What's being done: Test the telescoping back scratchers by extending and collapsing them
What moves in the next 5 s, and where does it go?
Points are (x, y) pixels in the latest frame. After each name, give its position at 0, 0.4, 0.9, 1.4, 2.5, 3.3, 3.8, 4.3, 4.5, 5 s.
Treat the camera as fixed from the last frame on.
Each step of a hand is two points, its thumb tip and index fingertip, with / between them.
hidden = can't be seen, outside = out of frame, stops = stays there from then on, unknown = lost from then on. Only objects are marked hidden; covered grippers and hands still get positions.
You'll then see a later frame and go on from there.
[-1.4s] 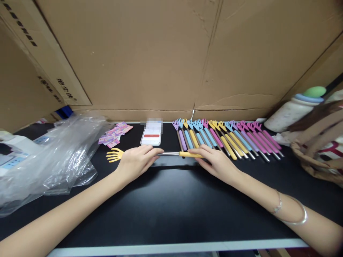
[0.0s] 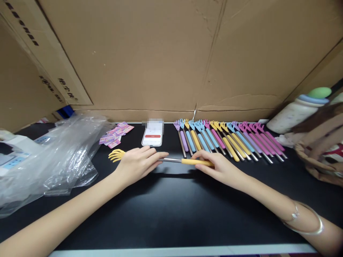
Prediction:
telescoping metal back scratcher with yellow claw: (166, 159) (168, 154) (168, 155) (169, 159) (170, 150) (171, 155) (173, 158) (174, 159) (174, 158) (173, 162)
yellow handle sleeve: (198, 163) (200, 155) (199, 158) (199, 161) (203, 153) (204, 155) (204, 158) (206, 158) (206, 157) (203, 163)
left hand: (161, 161)/(165, 154) (154, 154)/(151, 152) (155, 155)/(154, 152) (160, 160)/(158, 157) (149, 149)/(147, 148) (150, 154)/(148, 153) (153, 158)/(151, 157) (153, 160)/(155, 156) stops
right hand: (197, 165)/(193, 163) (202, 159)/(198, 155) (198, 156)/(194, 159) (194, 155)/(195, 161) (204, 155)/(202, 149) (203, 157)/(202, 156) (202, 157)/(203, 163) (202, 161)/(204, 157) (202, 161)/(203, 156) (198, 164)/(202, 170)

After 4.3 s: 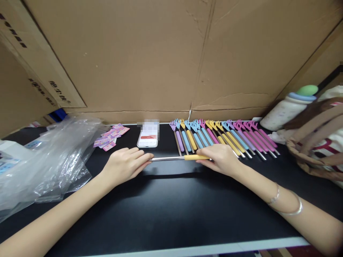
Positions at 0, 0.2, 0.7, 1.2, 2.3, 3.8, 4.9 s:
telescoping metal back scratcher with yellow claw: (169, 158) (169, 158) (168, 162) (168, 164) (167, 165) (162, 165) (163, 168)
yellow handle sleeve: (201, 157) (201, 156) (198, 162) (197, 165) (197, 166) (188, 189) (189, 176)
left hand: (148, 160)/(150, 157) (148, 159)/(150, 156) (148, 161)/(151, 157) (151, 161)/(148, 161) (152, 164)/(145, 166) (147, 152)/(154, 149) (141, 156)/(144, 158)
right hand: (197, 160)/(199, 156) (197, 159)/(198, 155) (193, 163)/(197, 169) (192, 165)/(198, 175) (191, 166)/(196, 176) (191, 203)/(182, 195) (193, 176)/(175, 170)

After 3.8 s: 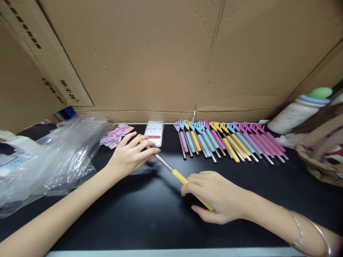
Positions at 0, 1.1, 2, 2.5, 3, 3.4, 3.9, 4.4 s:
telescoping metal back scratcher with yellow claw: (167, 166) (167, 168) (172, 160) (172, 161) (171, 157) (173, 159) stops
yellow handle sleeve: (192, 191) (193, 177) (195, 162) (194, 160) (193, 158) (195, 160) (194, 164) (193, 163)
left hand: (151, 152)/(158, 149) (145, 155)/(149, 158) (157, 162)/(156, 157) (157, 163)/(157, 161) (154, 157)/(158, 155) (155, 159)/(160, 156) (154, 161)/(160, 156) (156, 160)/(161, 154)
right hand: (195, 205)/(186, 197) (197, 178)/(180, 171) (199, 164)/(191, 157) (197, 161)/(195, 157) (197, 159)/(195, 154) (198, 161)/(196, 157) (197, 167)/(196, 165) (195, 166)/(193, 163)

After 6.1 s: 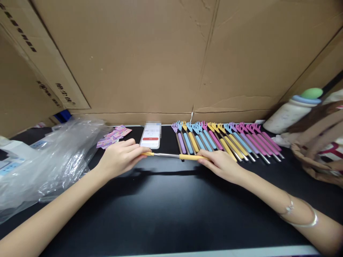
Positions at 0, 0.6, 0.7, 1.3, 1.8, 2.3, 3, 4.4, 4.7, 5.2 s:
telescoping metal back scratcher with yellow claw: (171, 156) (171, 158) (171, 158) (169, 168) (173, 154) (171, 163) (177, 162) (181, 139) (179, 139) (180, 143)
yellow handle sleeve: (197, 158) (198, 165) (197, 165) (192, 184) (190, 173) (195, 167) (219, 163) (290, 138) (283, 140) (268, 143)
left hand: (145, 154)/(148, 151) (142, 147)/(141, 144) (143, 148)/(142, 144) (140, 142)/(145, 139) (149, 157)/(158, 151) (153, 159)/(154, 158) (152, 160)/(151, 159) (92, 142)/(90, 140) (90, 140)/(89, 136) (99, 145)/(102, 141)
right hand: (199, 159)/(199, 162) (200, 168)/(186, 162) (199, 168)/(187, 161) (196, 191)/(187, 193) (193, 178)/(186, 178) (195, 169)/(188, 163) (198, 163)/(203, 163) (270, 140)/(269, 138) (271, 143)/(271, 139) (261, 145)/(258, 140)

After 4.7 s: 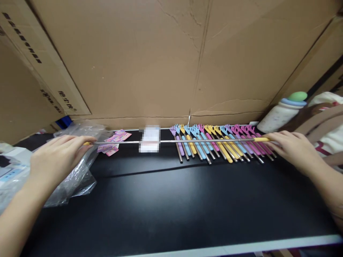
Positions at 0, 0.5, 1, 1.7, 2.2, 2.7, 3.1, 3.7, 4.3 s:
telescoping metal back scratcher with yellow claw: (177, 141) (177, 145) (177, 159) (178, 167) (178, 162) (182, 153) (183, 148) (182, 146) (178, 149)
yellow handle sleeve: (273, 140) (260, 143) (225, 156) (206, 166) (225, 158) (263, 148) (276, 144) (285, 141) (269, 146)
left hand: (92, 145)/(91, 141) (101, 149)/(103, 145) (138, 162)/(138, 161) (164, 169)/(160, 170) (146, 164)/(142, 166) unknown
right hand: (264, 143)/(263, 139) (253, 146)/(251, 141) (224, 159)/(221, 154) (193, 169)/(192, 166) (208, 160)/(210, 160) (246, 150)/(245, 148) (257, 146)/(256, 144) (266, 144)/(267, 141) (256, 149)/(252, 147)

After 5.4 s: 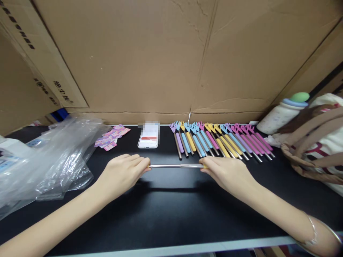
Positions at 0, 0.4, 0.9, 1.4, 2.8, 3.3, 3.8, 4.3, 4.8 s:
telescoping metal back scratcher with yellow claw: (176, 166) (174, 172) (174, 164) (175, 164) (185, 145) (182, 146) (180, 147) (177, 160) (177, 167)
yellow handle sleeve: (221, 167) (210, 171) (203, 165) (204, 166) (289, 145) (289, 144) (267, 147) (226, 159) (206, 167)
left hand: (149, 165)/(140, 170) (160, 170)/(150, 174) (162, 163)/(159, 162) (158, 163)/(157, 163) (95, 149)/(90, 148) (87, 150)/(82, 147) (100, 150)/(99, 149) (141, 159)/(134, 163) (164, 167)/(156, 170)
right hand: (204, 166)/(206, 166) (189, 170)/(193, 171) (185, 166)/(183, 162) (187, 164)/(187, 164) (268, 145)/(269, 145) (269, 148)/(270, 144) (258, 150)/(260, 150) (218, 159)/(222, 160) (195, 166)/(196, 165)

